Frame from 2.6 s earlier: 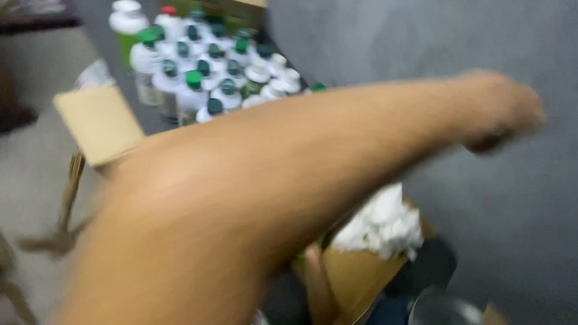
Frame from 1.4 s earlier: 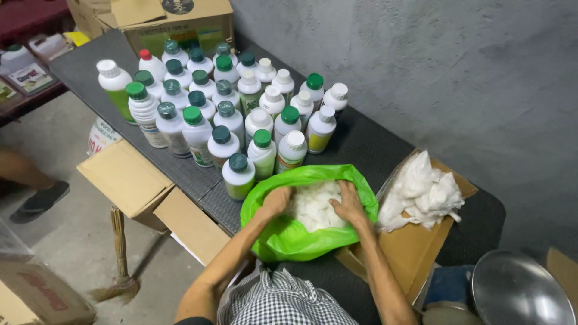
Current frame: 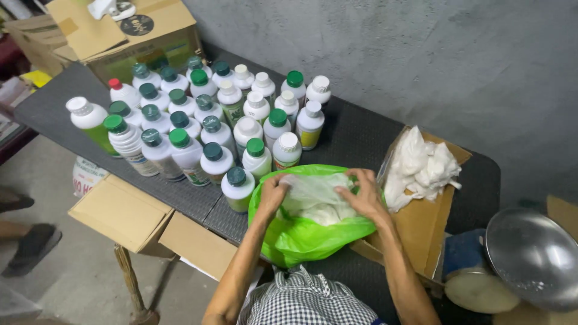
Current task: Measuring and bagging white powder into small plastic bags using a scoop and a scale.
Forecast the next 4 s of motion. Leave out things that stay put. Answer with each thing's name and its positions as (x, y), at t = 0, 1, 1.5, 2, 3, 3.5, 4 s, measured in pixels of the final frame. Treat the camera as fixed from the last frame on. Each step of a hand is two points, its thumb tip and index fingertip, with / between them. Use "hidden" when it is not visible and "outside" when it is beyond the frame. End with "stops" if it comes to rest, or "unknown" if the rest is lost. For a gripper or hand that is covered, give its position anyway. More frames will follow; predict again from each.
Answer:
small clear plastic bag: (315, 193) (322, 193) (314, 198) (317, 203) outside outside outside
left hand: (288, 182)/(293, 177) (296, 175)/(298, 172) (283, 177)/(289, 178) (281, 184)/(286, 186) outside/(409, 322) outside outside
right hand: (339, 188)/(346, 176) (350, 184)/(346, 183) (336, 204)/(336, 201) (351, 198)/(349, 188) outside outside outside

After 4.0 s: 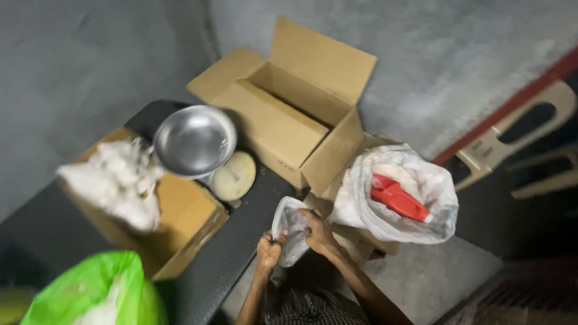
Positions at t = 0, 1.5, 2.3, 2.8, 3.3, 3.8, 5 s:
small clear plastic bag: (291, 230) (364, 192) (338, 220) (326, 234) (328, 232) (365, 135) (396, 176)
red plastic scoop: (399, 199) (433, 205) (415, 215) (392, 210) (386, 200) (393, 219) (434, 218)
left hand: (285, 232)/(282, 232) (384, 193)/(377, 192) (364, 219)/(361, 220) (334, 197)/(331, 192) (333, 199)/(334, 193) (365, 122)/(365, 111) (394, 151)/(380, 161)
right hand: (309, 228)/(300, 211) (443, 205)/(446, 199) (419, 222)/(416, 205) (396, 216)/(399, 201) (388, 206)/(392, 193) (396, 229)/(405, 223) (444, 230)/(453, 229)

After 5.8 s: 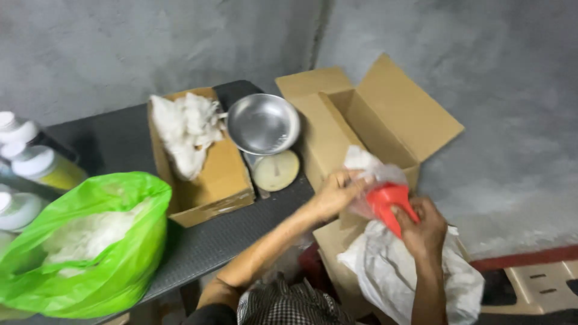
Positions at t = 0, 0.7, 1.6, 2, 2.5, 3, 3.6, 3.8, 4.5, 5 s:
small clear plastic bag: (372, 181) (240, 107) (240, 118) (244, 118) (255, 125) stops
red plastic scoop: (390, 204) (257, 103) (249, 112) (270, 108) (268, 111) (364, 175) (428, 293) (422, 284) (412, 257) (403, 262)
left hand: (370, 180)/(372, 191) (221, 85)/(231, 87) (221, 102)/(230, 102) (227, 107)/(235, 109) (232, 115)/(238, 117) (262, 116)/(251, 93) (363, 252)/(358, 219) (364, 252)/(368, 224) (366, 217)/(367, 216) (385, 211)/(387, 215)
right hand: (396, 211)/(410, 209) (262, 110)/(265, 94) (259, 110)/(249, 106) (276, 101)/(271, 98) (277, 117)/(277, 104) (378, 193)/(393, 190) (435, 308)/(433, 311) (428, 298)/(427, 297) (417, 267)/(428, 256) (406, 271)/(414, 264)

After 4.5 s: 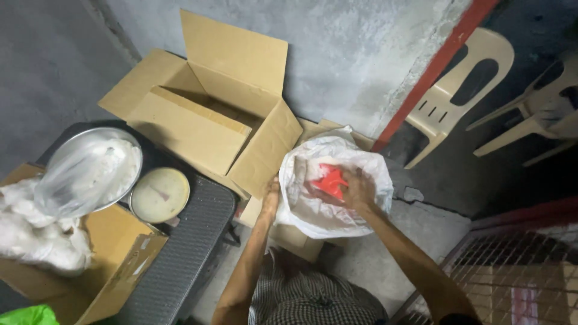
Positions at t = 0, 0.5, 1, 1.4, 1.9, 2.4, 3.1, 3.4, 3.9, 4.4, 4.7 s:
small clear plastic bag: (88, 176) (88, 176) (88, 176) (88, 176) (88, 176) (88, 176) (88, 176) (100, 180) (105, 177) stops
red plastic scoop: (331, 181) (328, 190) (340, 195) (343, 198) (353, 197) (354, 187) (317, 161) (196, 158) (76, 174) (69, 174) (40, 184)
left hand: (275, 178)/(280, 175) (284, 162)/(291, 162) (277, 168)/(284, 166) (285, 182)/(284, 157) (288, 183)/(275, 158) (313, 199)/(320, 179) (146, 200)/(140, 177) (37, 193)/outside (38, 174)/(37, 174) (33, 170)/(41, 167) (23, 168)/(32, 165)
right hand: (339, 187)/(342, 172) (334, 196)/(337, 186) (352, 204)/(357, 190) (355, 209)/(361, 203) (364, 209)/(372, 206) (366, 199)/(374, 190) (339, 174)/(347, 173) (217, 161)/(224, 153) (93, 173)/(94, 160) (81, 169)/(70, 172) (63, 176)/(51, 179)

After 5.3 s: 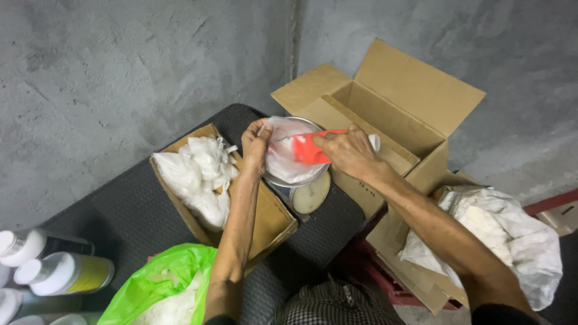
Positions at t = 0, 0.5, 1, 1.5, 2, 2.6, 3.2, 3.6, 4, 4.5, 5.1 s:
small clear plastic bag: (289, 152) (302, 151) (281, 145) (281, 145) (281, 145) (281, 145) (281, 145) (284, 150) (285, 151) (289, 150) (289, 150)
red plastic scoop: (313, 148) (358, 154) (530, 258) (511, 279) (464, 242) (520, 264) (450, 204) (334, 153) (313, 142) (363, 160) (494, 249)
left hand: (269, 124)/(272, 122) (290, 130)/(279, 114) (375, 152)/(374, 136) (440, 261)/(428, 247) (454, 270)/(436, 253) (471, 264)/(464, 251) (389, 220)/(374, 206) (261, 158)/(244, 152) (264, 147)/(265, 144) (301, 147)/(281, 130) (473, 236)/(476, 235)
right hand: (327, 149)/(322, 145) (379, 164)/(387, 156) (556, 268)/(570, 263) (527, 285)/(530, 273) (475, 250)/(480, 240) (547, 281)/(556, 269) (482, 216)/(487, 206) (355, 156)/(356, 138) (323, 143)/(320, 139) (387, 168)/(394, 160) (508, 262)/(513, 262)

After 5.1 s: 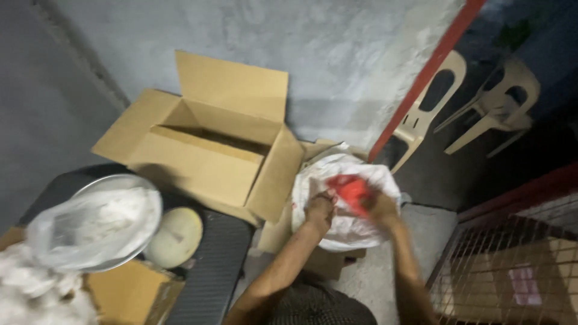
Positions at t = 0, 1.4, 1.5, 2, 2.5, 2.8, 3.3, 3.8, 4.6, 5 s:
small clear plastic bag: (95, 226) (95, 226) (95, 226) (95, 226) (103, 232) (116, 224) (96, 219) (59, 201) (94, 191) (100, 179)
red plastic scoop: (352, 193) (332, 199) stops
left hand: (332, 194)/(333, 191) (337, 172)/(332, 167) (346, 172)/(340, 167) (314, 205)/(309, 186) (43, 274)/(8, 276) (61, 243)/(61, 241) outside/(1, 222) outside outside outside
right hand: (361, 201)/(366, 198) (395, 175)/(380, 163) (392, 172)/(378, 162) (299, 170)/(285, 155) (139, 202)/(133, 189) (132, 214)/(128, 196) (99, 187)/(94, 179) (46, 131)/(32, 126) (128, 239)/(141, 220) (57, 196)/(63, 197)

